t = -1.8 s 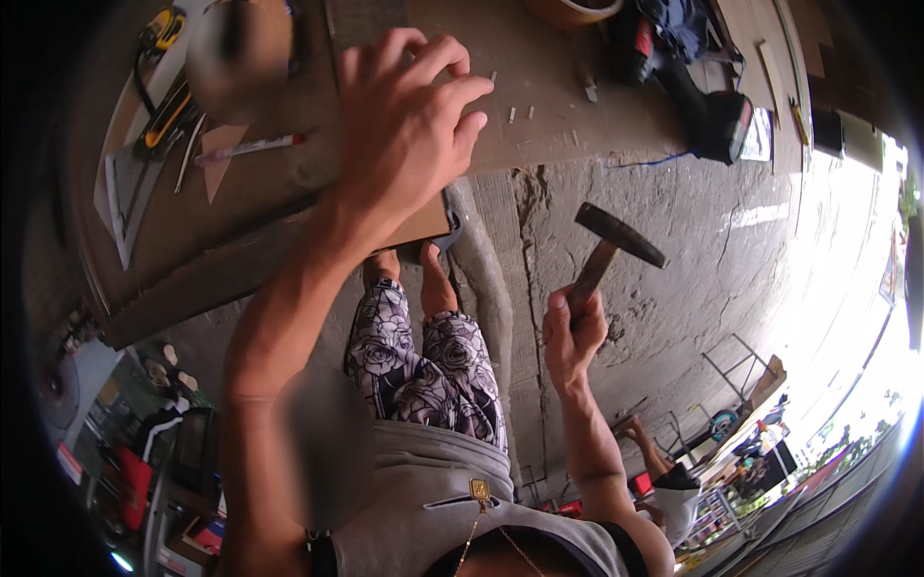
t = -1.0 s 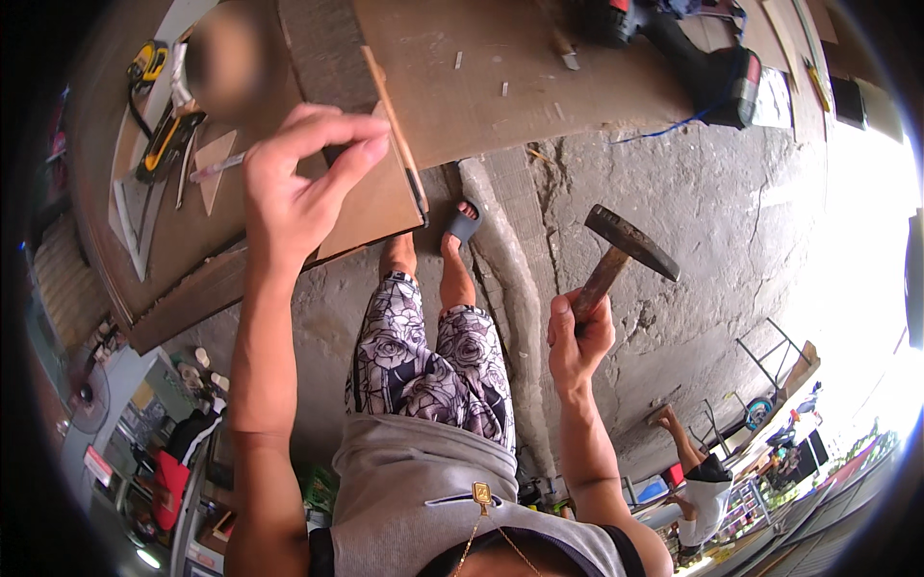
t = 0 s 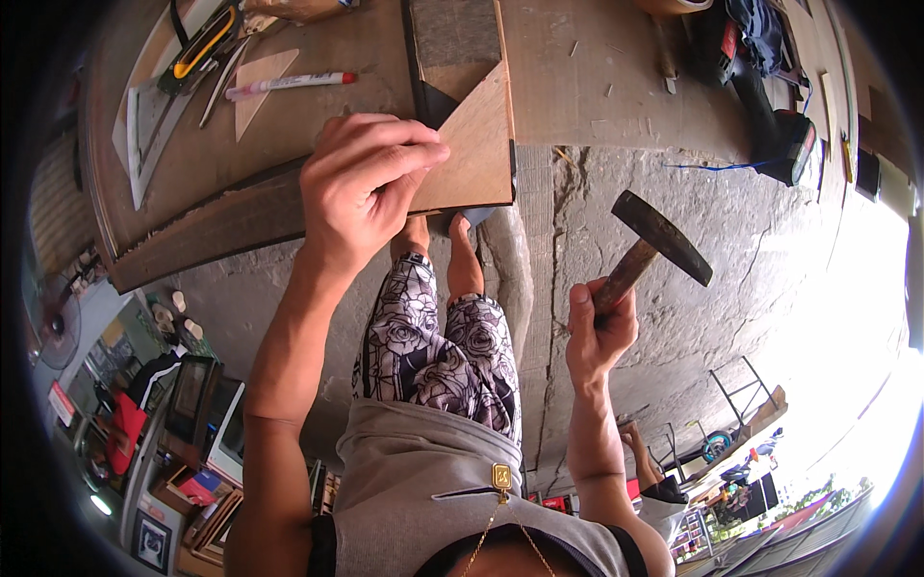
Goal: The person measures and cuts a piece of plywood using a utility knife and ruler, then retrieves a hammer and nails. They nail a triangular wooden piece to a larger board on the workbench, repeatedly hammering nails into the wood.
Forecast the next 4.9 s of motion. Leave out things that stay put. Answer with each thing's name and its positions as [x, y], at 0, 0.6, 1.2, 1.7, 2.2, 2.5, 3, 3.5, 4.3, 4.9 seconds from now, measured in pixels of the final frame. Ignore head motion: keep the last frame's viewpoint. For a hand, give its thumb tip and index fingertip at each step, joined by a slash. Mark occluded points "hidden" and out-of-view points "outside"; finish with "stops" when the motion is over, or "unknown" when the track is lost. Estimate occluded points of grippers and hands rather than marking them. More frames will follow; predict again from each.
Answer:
hammer with wooden handle: [640, 255] [649, 268] [585, 207] [581, 185] [603, 195] [614, 178] [603, 157] [542, 140] [536, 132] [640, 155]
small metal nail: [445, 150] [492, 93] [495, 99] [488, 97] [484, 98] [484, 89] hidden hidden hidden hidden
left hand: [428, 157]/[438, 147] [476, 93]/[485, 39] [477, 97]/[458, 10] [475, 98]/[464, 6] [476, 101]/[452, 7] [445, 105]/[394, 4] [434, 134]/[416, 56] [432, 133]/[422, 65] [438, 127]/[429, 65] [328, 22]/outside
right hand: [572, 287]/[586, 292] [577, 292]/[594, 297] [573, 265]/[595, 226] [575, 243]/[595, 195] [576, 243]/[595, 193] [588, 254]/[622, 202] [586, 236]/[599, 193] [568, 241]/[579, 189] [581, 235]/[584, 166] [618, 246]/[650, 200]

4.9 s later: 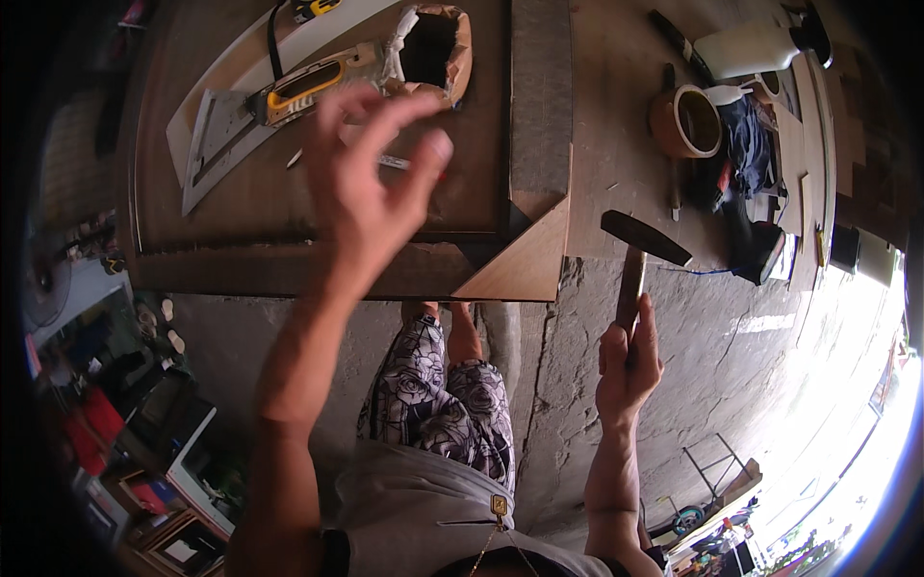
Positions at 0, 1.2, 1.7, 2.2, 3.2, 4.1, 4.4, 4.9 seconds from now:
hammer with wooden handle: [634, 267] [702, 223] [678, 189] [655, 319] [618, 348] [548, 331] [551, 332] [565, 321]
small metal nail: hidden hidden hidden [585, 373] [477, 271] [484, 272] stops
left hand: [445, 143]/[430, 104] [404, 67]/[417, 43] [513, 177]/[524, 123] [562, 391]/[589, 371] [476, 277]/[471, 271] stops
right hand: [611, 333]/[637, 300] [654, 251]/[672, 263] [658, 237]/[669, 245] [584, 380]/[602, 370] [534, 387]/[568, 391] [535, 377]/[557, 331] [535, 373]/[550, 330] [542, 372]/[555, 330]

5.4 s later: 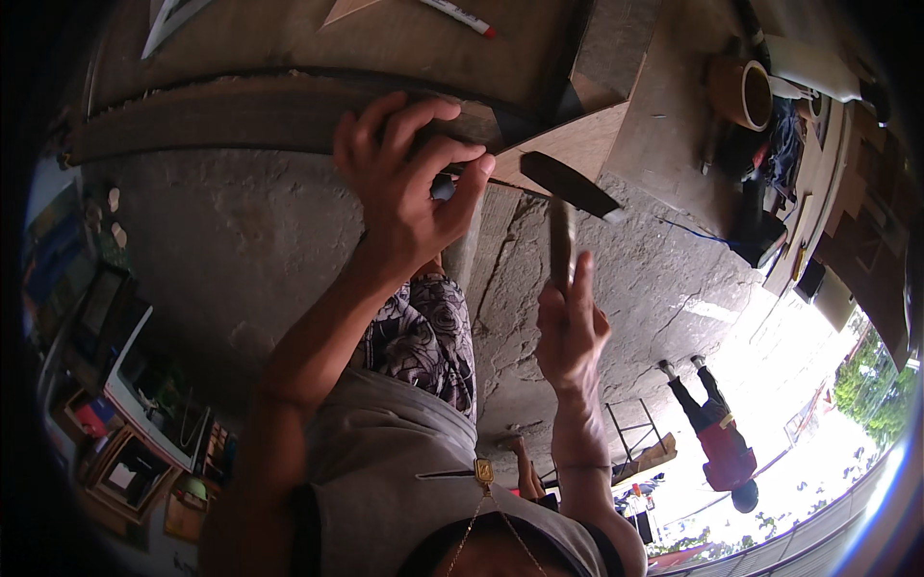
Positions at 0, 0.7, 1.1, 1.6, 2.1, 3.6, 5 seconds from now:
hammer with wooden handle: [563, 222] [617, 281] [583, 214] [553, 195] [549, 201] [633, 309] [630, 304]
left hand: [480, 157]/[468, 156] [481, 161]/[463, 162] [480, 160]/[466, 160] [479, 159]/[464, 160] [480, 159]/[466, 160] [684, 125]/[698, 119] [555, 193]/[558, 182]
right hand: [558, 296]/[597, 257] [556, 293]/[583, 252] [560, 291]/[591, 245] [556, 279]/[574, 236] [546, 274]/[568, 230] [591, 319]/[593, 317] [578, 315]/[582, 313]

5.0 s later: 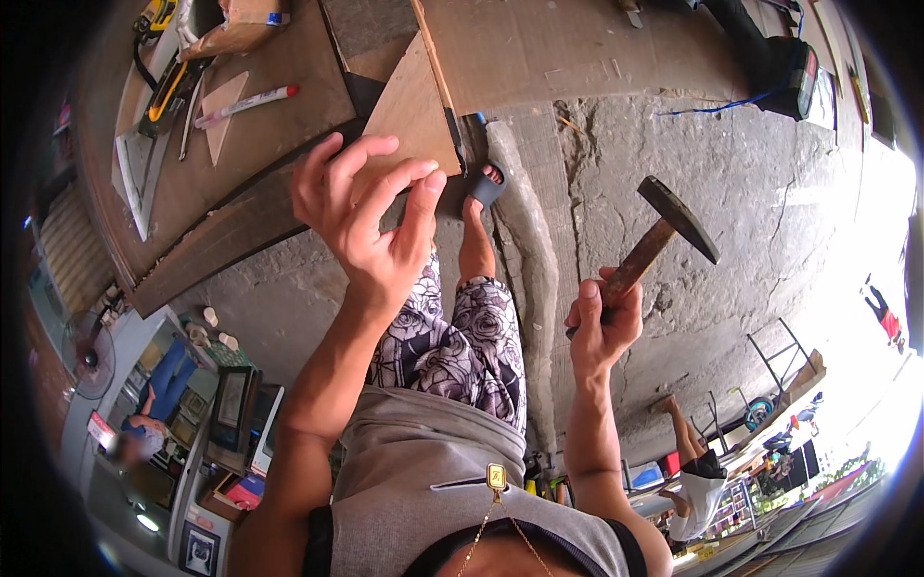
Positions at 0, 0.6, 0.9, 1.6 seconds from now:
hammer with wooden handle: [653, 242] [655, 244] [659, 245] [512, 180]
small metal nail: [440, 169] [440, 128] stops
left hand: [434, 177]/[421, 167] [436, 140]/[428, 132] [433, 136]/[425, 128] [431, 133]/[431, 126]
right hand: [584, 282]/[597, 274] [587, 283]/[599, 275] [586, 284]/[600, 274] [534, 262]/[552, 190]

